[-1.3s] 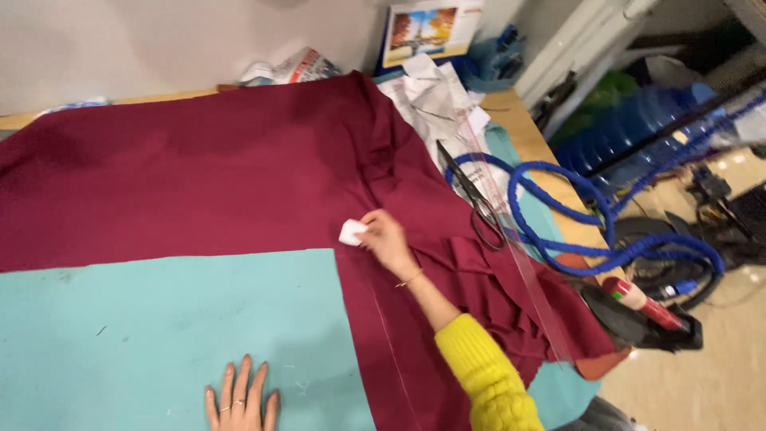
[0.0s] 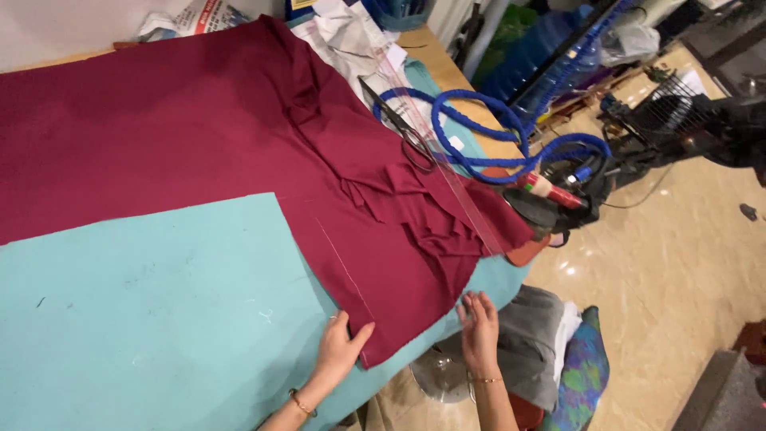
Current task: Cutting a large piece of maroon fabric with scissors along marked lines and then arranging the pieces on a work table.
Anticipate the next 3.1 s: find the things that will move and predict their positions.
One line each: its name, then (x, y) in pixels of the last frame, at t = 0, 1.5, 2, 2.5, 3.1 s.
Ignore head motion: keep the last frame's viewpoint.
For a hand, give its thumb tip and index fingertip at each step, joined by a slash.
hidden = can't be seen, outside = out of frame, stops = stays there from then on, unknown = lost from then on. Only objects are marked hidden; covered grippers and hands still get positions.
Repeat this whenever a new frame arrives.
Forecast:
large maroon fabric: (239, 150) (119, 406) (123, 212) (154, 253) outside
left hand: (369, 321)/(354, 325) outside outside outside outside/(144, 402)

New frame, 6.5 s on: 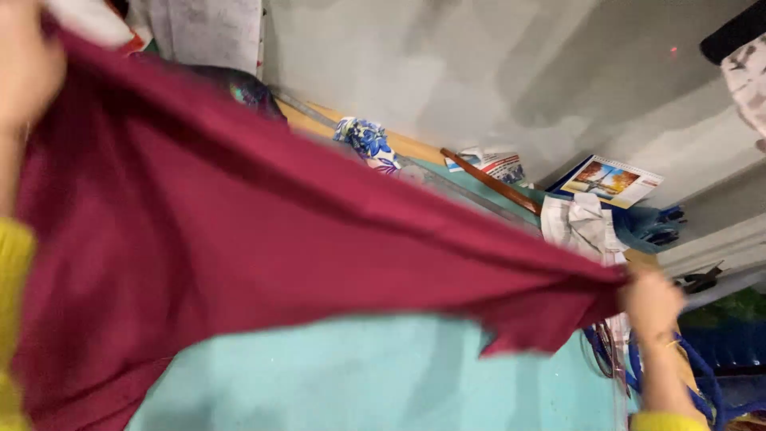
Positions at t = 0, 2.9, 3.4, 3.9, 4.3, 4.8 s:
large maroon fabric: (227, 227) (313, 282) (307, 314) (292, 323) (310, 323) (314, 285)
right hand: (638, 288)/(626, 276) outside outside outside (432, 290)/(433, 283) (406, 222)/(412, 221)

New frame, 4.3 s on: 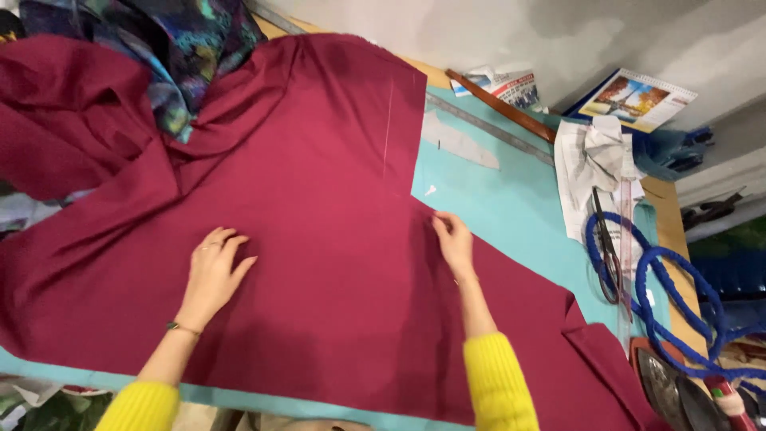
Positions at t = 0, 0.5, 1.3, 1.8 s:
large maroon fabric: (311, 257) (314, 221) (306, 219) (308, 214)
left hand: (252, 257)/(244, 239) (251, 190)/(238, 167) (236, 168)/(225, 147) (241, 144)/(225, 122)
right hand: (436, 221)/(436, 215) (408, 153)/(414, 152) (424, 150)/(424, 152) (423, 147)/(424, 150)

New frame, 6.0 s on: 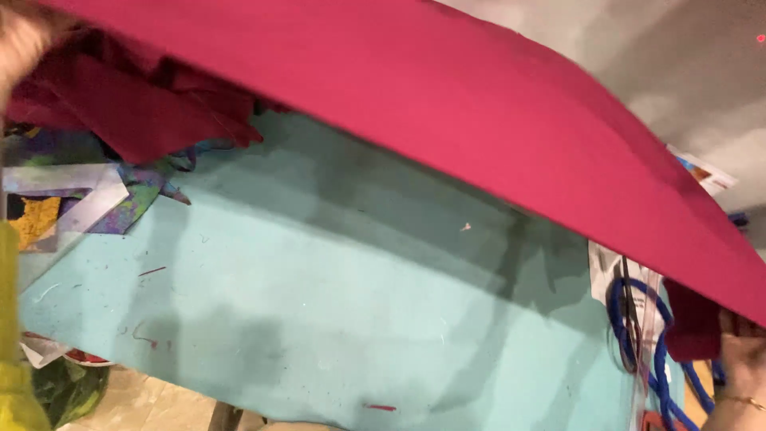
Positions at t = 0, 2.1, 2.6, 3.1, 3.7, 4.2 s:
large maroon fabric: (467, 108) (370, 244) (393, 245) (379, 247) (348, 228) (339, 213)
right hand: outside/(763, 292) outside (623, 379)/(630, 382) (532, 335)/(542, 319) (536, 316)/(546, 305) (535, 317)/(544, 307)

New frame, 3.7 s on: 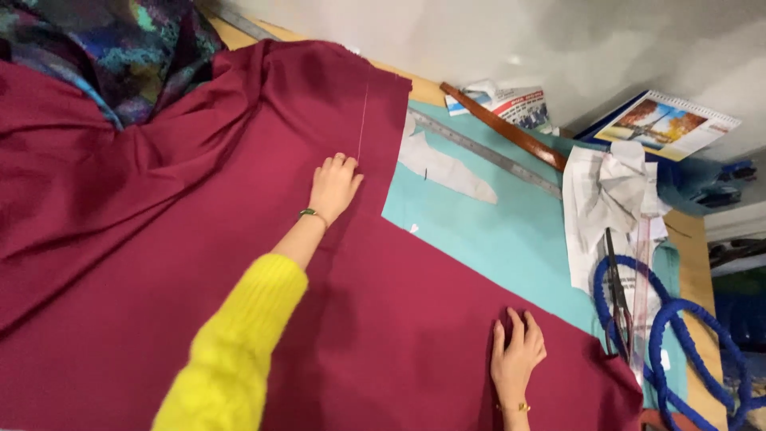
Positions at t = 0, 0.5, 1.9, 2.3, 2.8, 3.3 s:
large maroon fabric: (275, 251) (271, 232) (270, 232) (295, 235) (292, 252) (292, 252)
left hand: (360, 178)/(353, 170) (363, 155)/(369, 158) (391, 140)/(394, 148) (394, 185)/(400, 171) (385, 253)/(387, 231) (395, 255)/(404, 228)
right hand: (499, 326)/(510, 311) (499, 326)/(510, 312) (506, 327)/(522, 313) (530, 326)/(543, 314) (529, 319)/(541, 307) (549, 323)/(560, 307)

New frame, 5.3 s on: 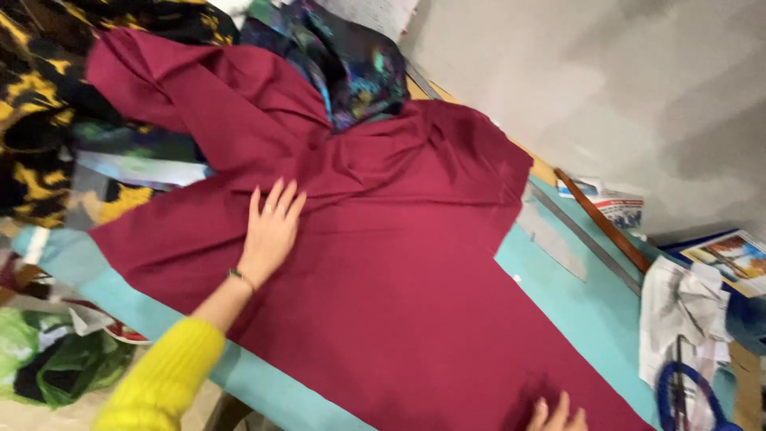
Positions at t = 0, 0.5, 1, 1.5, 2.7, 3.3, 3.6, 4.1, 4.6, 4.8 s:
small maroon fabric piece: (215, 96) (239, 99) (318, 67) (596, 197) (560, 235) stops
dark multicolored satin fabric: (341, 66) (341, 66) (341, 66) (320, 92) (284, 52) (304, 46) (306, 57) (295, 32) (241, 22) (243, 27)
left hand: (296, 217)/(304, 194) (207, 84)/(200, 61) (318, 102)/(352, 77) (306, 155)/(325, 124) outside (298, 75)/(296, 79) (355, 93)/(320, 86) outside outside outside
right hand: (529, 389)/(551, 382) (426, 335)/(449, 322) (343, 159)/(400, 121) (579, 208)/(612, 206) (505, 267)/(519, 259) stops

